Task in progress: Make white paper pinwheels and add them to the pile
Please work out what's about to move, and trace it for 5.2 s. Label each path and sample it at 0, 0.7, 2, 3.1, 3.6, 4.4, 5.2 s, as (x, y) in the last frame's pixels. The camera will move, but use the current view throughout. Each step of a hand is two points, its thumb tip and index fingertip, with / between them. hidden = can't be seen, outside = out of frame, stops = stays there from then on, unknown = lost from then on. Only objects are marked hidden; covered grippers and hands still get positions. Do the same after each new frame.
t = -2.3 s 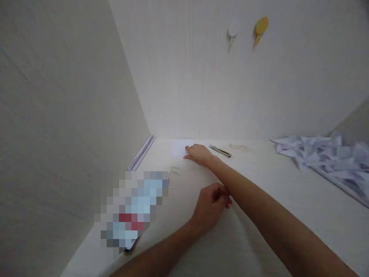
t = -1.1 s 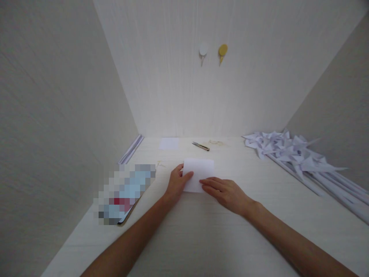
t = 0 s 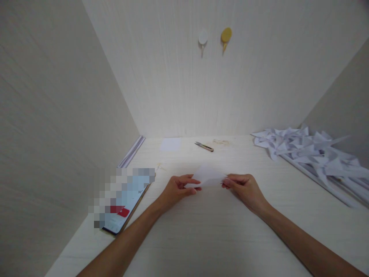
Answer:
white square paper sheet: (208, 178) (206, 175) (217, 179) (206, 183) stops
left hand: (198, 190)/(201, 184) (193, 181)/(194, 184) (209, 188)/(204, 191) (199, 181)/(193, 185) (199, 182)/(194, 186) (198, 181)/(192, 186) (197, 180)/(191, 184)
right hand: (222, 180)/(223, 188) (221, 181)/(222, 181) (214, 184)/(218, 192) (223, 176)/(219, 172) (224, 175)/(221, 174) (225, 173)/(221, 174) (230, 171)/(219, 172)

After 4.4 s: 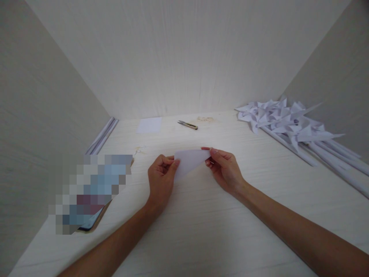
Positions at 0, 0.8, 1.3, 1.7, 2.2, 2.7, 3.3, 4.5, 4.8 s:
white square paper sheet: (188, 161) (188, 161) (189, 169) (188, 170) (189, 170) (189, 171) (188, 173) stops
left hand: (180, 160)/(173, 166) (179, 160)/(172, 165) (186, 163)/(175, 167) (186, 167)/(179, 168) (186, 168)/(179, 169) (186, 168)/(180, 169) (188, 171)/(179, 171) stops
right hand: (209, 149)/(204, 150) (214, 145)/(203, 149) (205, 168)/(201, 148) (205, 165)/(202, 159) (210, 156)/(208, 154) (210, 156)/(210, 157) (208, 160)/(209, 159) (220, 149)/(209, 160) (224, 163)/(203, 155)

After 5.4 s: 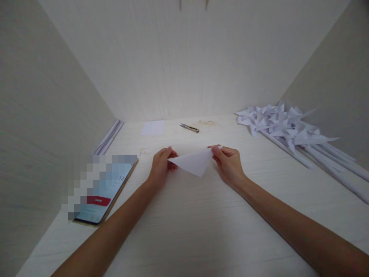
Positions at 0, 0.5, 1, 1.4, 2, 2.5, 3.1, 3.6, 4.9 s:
white square paper sheet: (195, 162) (195, 143) stops
left hand: (173, 146)/(176, 152) (176, 132)/(182, 133) (180, 132)/(182, 134) (178, 130)/(179, 129) stops
right hand: (211, 146)/(210, 150) (209, 133)/(207, 135) (210, 129)/(207, 131) (208, 129)/(205, 133) stops

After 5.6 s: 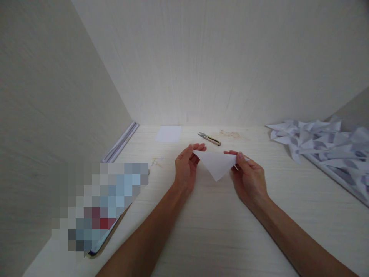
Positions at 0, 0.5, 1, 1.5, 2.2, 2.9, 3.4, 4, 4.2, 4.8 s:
white square paper sheet: (216, 162) (216, 164) (217, 163) (216, 163) (217, 164) (220, 162) (215, 162) (222, 164) (224, 165) (229, 166)
left hand: (193, 144)/(199, 146) (208, 149)/(206, 149) (207, 149)/(209, 151) (204, 147)/(209, 151) (202, 148)/(209, 150) (200, 148)/(204, 148) (194, 148)/(198, 145) (187, 141)/(204, 143) (204, 146)/(210, 146) (219, 157)/(218, 150)
right hand: (237, 152)/(231, 154) (231, 155)/(229, 152) (225, 159)/(228, 155) (224, 160)/(228, 155) (224, 160)/(227, 156) (245, 149)/(232, 152) (242, 151)/(231, 153) (248, 150)/(236, 151) (249, 150)/(237, 151) (253, 149)/(241, 152)

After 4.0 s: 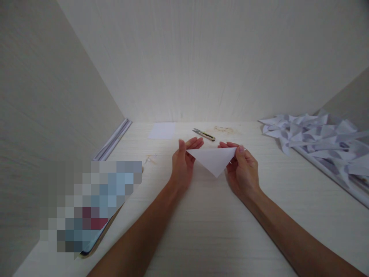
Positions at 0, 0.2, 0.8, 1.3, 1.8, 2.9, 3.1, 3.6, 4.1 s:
left hand: (180, 137)/(197, 139) (196, 141)/(203, 141) (211, 151)/(211, 145) (203, 145)/(208, 148) (209, 150)/(208, 148) (207, 148)/(208, 150) (201, 144)/(207, 150) (210, 150)/(209, 150) (207, 149)/(207, 149)
right hand: (239, 144)/(228, 145) (240, 143)/(230, 145) (245, 143)/(233, 146) (220, 153)/(228, 148) (221, 154)/(227, 150) (222, 152)/(227, 151) (223, 152)/(227, 151) (222, 152)/(225, 151) (227, 148)/(225, 151)

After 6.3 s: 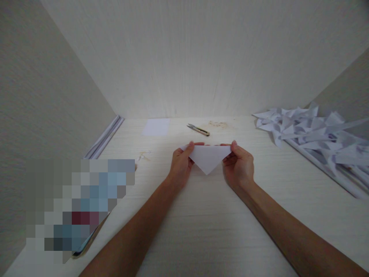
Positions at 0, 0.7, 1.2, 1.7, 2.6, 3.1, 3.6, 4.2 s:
white square paper sheet: (208, 157) (206, 156) (200, 155) (201, 156) (196, 174) (179, 158) (195, 169) (192, 170)
left hand: (195, 138)/(203, 144) (206, 149)/(202, 146) (195, 142)/(190, 143) (187, 138)/(182, 139) (200, 153)/(198, 162) (168, 136)/(169, 144) (196, 145)/(198, 156) (190, 139)/(189, 154)
right hand: (231, 138)/(224, 145) (210, 149)/(212, 149) (209, 152)/(211, 156) (210, 153)/(213, 158) (199, 163)/(204, 173) (203, 168)/(209, 176) (199, 163)/(202, 169) (201, 167)/(195, 165)

